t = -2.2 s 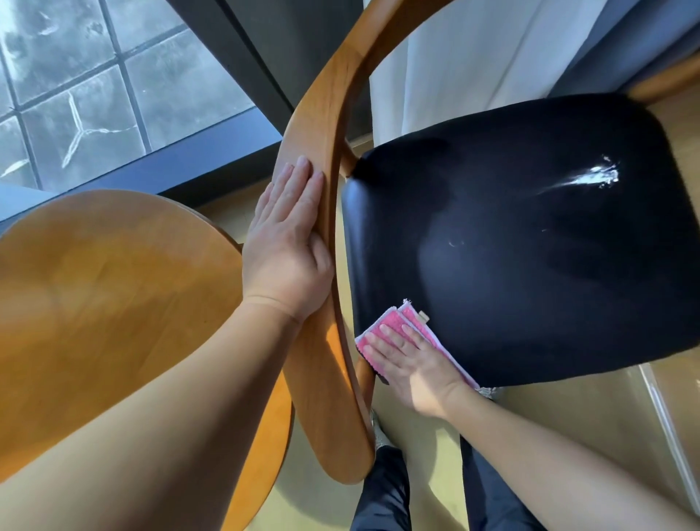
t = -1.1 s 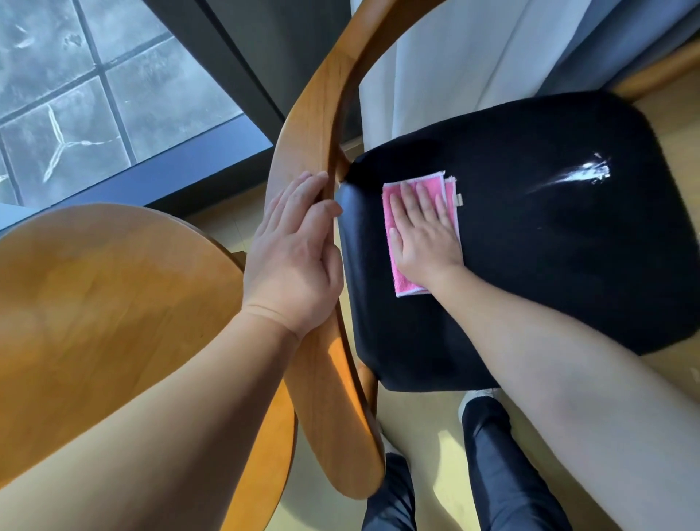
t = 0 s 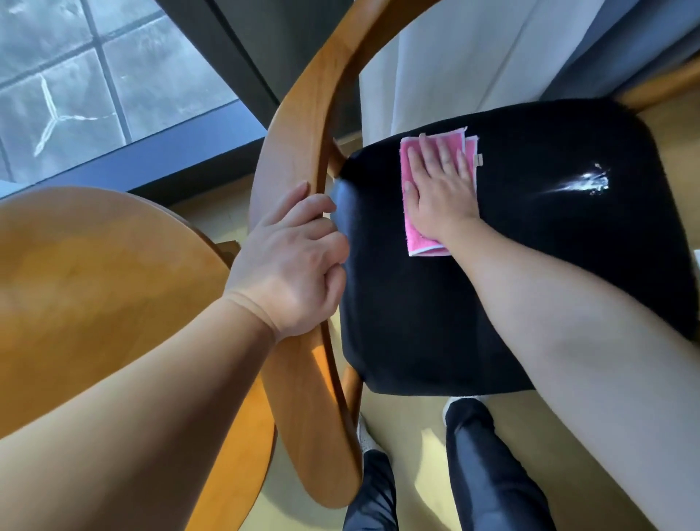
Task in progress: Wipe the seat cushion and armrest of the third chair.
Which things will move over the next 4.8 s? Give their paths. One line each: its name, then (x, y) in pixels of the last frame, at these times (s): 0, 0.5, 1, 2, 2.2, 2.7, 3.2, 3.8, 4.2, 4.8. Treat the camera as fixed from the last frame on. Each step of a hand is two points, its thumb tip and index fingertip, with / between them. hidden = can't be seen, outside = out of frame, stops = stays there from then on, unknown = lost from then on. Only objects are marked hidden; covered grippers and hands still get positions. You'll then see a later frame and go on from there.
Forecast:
pink cleaning cloth: (440, 194) (467, 232) (483, 337) (491, 164) (511, 215) (540, 345) (518, 212) (542, 176) (589, 332) (591, 266)
left hand: (341, 249)/(338, 261) (344, 246)/(339, 264) (359, 263)/(358, 258) (428, 333)/(412, 282) (427, 334)/(412, 283) (430, 334)/(411, 283) (446, 331)/(433, 268) (444, 332)/(432, 270) (447, 332)/(434, 269) (485, 331)/(481, 263)
right hand: (408, 179)/(416, 146) (437, 223)/(447, 186) (457, 328)/(464, 294) (460, 149)/(463, 118) (484, 206)/(489, 168) (516, 340)/(519, 304) (494, 204)/(498, 166) (515, 166)/(526, 127) (566, 321)/(573, 285) (568, 252)/(577, 211)

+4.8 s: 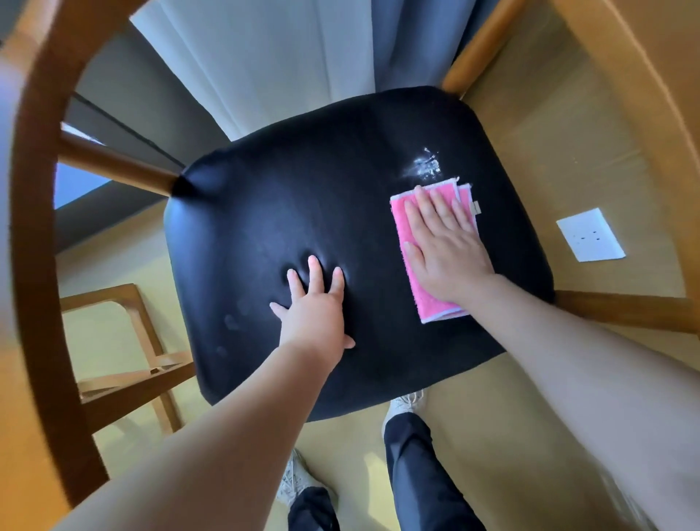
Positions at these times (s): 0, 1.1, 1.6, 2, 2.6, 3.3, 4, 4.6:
pink cleaning cloth: (437, 251) (495, 296) (446, 203) (462, 242) (446, 213) (421, 139) (510, 279) (448, 311)
left hand: (348, 338)/(334, 265) (349, 338)/(334, 266) (348, 336)/(333, 266) (347, 335)/(333, 266) (346, 335)/(334, 265) (346, 336)/(333, 267) (350, 336)/(335, 264) (289, 416)/(294, 384)
right hand: (410, 240)/(415, 197) (467, 279)/(482, 240) (419, 184)/(423, 148) (433, 221)/(441, 183) (417, 194)/(430, 157) (396, 123)/(401, 89) (495, 258)/(521, 226) (417, 298)/(432, 256)

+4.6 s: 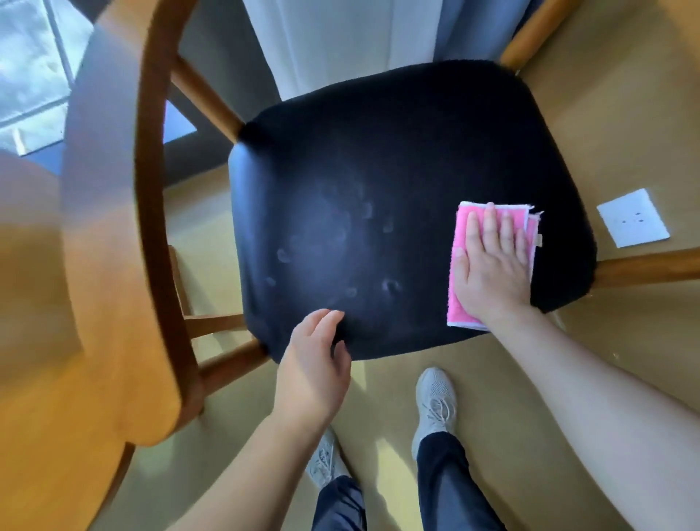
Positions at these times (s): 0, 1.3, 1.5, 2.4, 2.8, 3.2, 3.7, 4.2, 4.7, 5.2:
pink cleaning cloth: (492, 266) (495, 280) (553, 262) hidden hidden outside (90, 340) (117, 337) (102, 303) (98, 137)
left hand: (335, 342)/(341, 314) (323, 400)/(336, 386) (336, 397)/(347, 383) unknown
right hand: (464, 249)/(480, 214) (470, 277)/(469, 244) (532, 242)/(531, 215) unknown

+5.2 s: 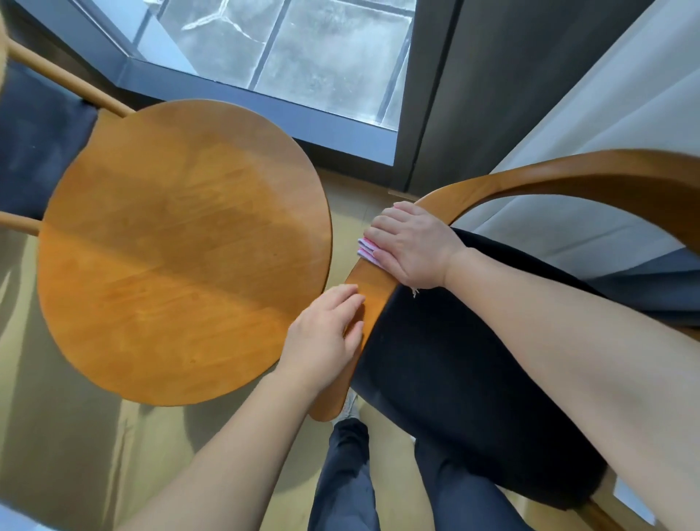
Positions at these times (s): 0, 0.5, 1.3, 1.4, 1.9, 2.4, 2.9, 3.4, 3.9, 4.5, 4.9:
pink cleaning cloth: (389, 247) (429, 212) (497, 186) (495, 186) (545, 171) (645, 169) (656, 173) outside outside outside outside
left hand: (364, 318)/(364, 288) (411, 280)/(412, 232) (400, 272)/(421, 221) (399, 272)/(421, 222) (399, 275)/(420, 223) (453, 252)/(468, 213) (571, 222)/(617, 155) (568, 225)/(626, 159) (656, 224)/outside (645, 240)/outside (680, 255)/outside
right hand: (370, 249)/(369, 236) (414, 204)/(414, 197) (491, 208)/(478, 160) (490, 207)/(478, 165) (541, 183)/(545, 158) (630, 196)/(653, 142) (641, 197)/(667, 142) (682, 220)/outside outside outside outside

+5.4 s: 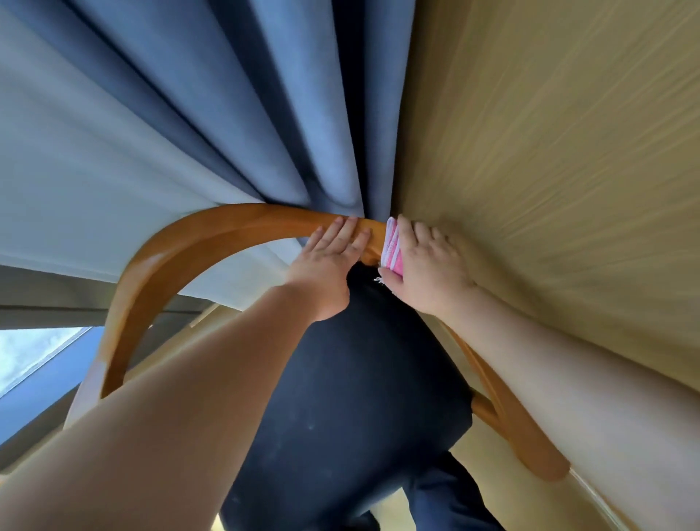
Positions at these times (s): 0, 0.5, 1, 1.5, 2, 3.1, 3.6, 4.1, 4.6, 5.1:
pink cleaning cloth: (397, 250) (475, 325) (480, 329) (522, 406) (508, 470) (143, 309) (272, 225) (134, 311) (139, 492) hidden
left hand: (337, 272)/(364, 219) (326, 277)/(365, 220) (400, 324)/(446, 281) (394, 322)/(445, 276) (368, 367)/(387, 307) (99, 477)/(75, 432) (103, 478)/(73, 434) (90, 497)/(80, 436) (74, 529)/(83, 489) unknown
right hand: (381, 272)/(405, 217) (447, 340)/(498, 295) (451, 343)/(505, 296) (490, 422)/(553, 389) (497, 510)/(518, 467) (110, 328)/(156, 292) (238, 221)/(288, 231) (109, 334)/(136, 296) (122, 490)/(124, 449) unknown

